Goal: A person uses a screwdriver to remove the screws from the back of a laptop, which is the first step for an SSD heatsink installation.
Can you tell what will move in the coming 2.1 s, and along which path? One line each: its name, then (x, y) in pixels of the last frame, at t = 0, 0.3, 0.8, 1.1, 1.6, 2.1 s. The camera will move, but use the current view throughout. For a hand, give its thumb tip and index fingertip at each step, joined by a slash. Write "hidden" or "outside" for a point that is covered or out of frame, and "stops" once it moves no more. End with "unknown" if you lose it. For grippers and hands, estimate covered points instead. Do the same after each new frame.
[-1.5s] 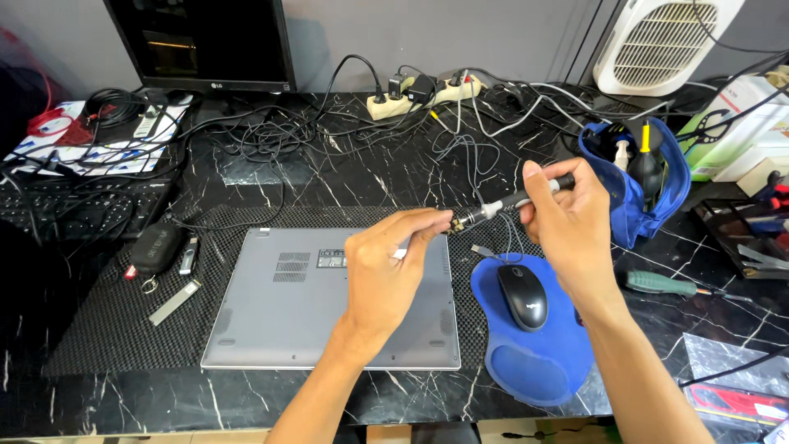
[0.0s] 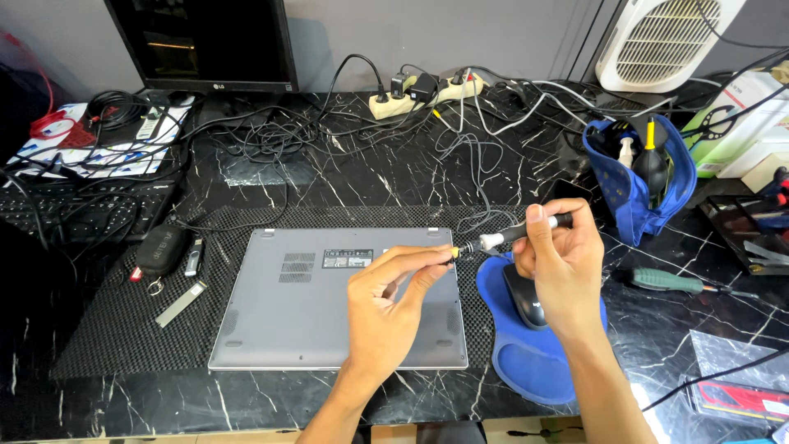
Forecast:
black and silver screwdriver: (512, 234) (520, 256) (584, 318) (616, 339) (609, 347) (609, 347)
left hand: (444, 265)/(451, 257) (455, 278)/(466, 244) (539, 333)/(547, 328) (583, 364)/(583, 354) (503, 324)/(495, 308) (351, 384)/(325, 301)
right hand: (536, 208)/(542, 219) (539, 233)/(546, 243) (594, 297)/(605, 298) (618, 316)/(647, 304) (561, 334)/(579, 315) (363, 387)/(380, 304)

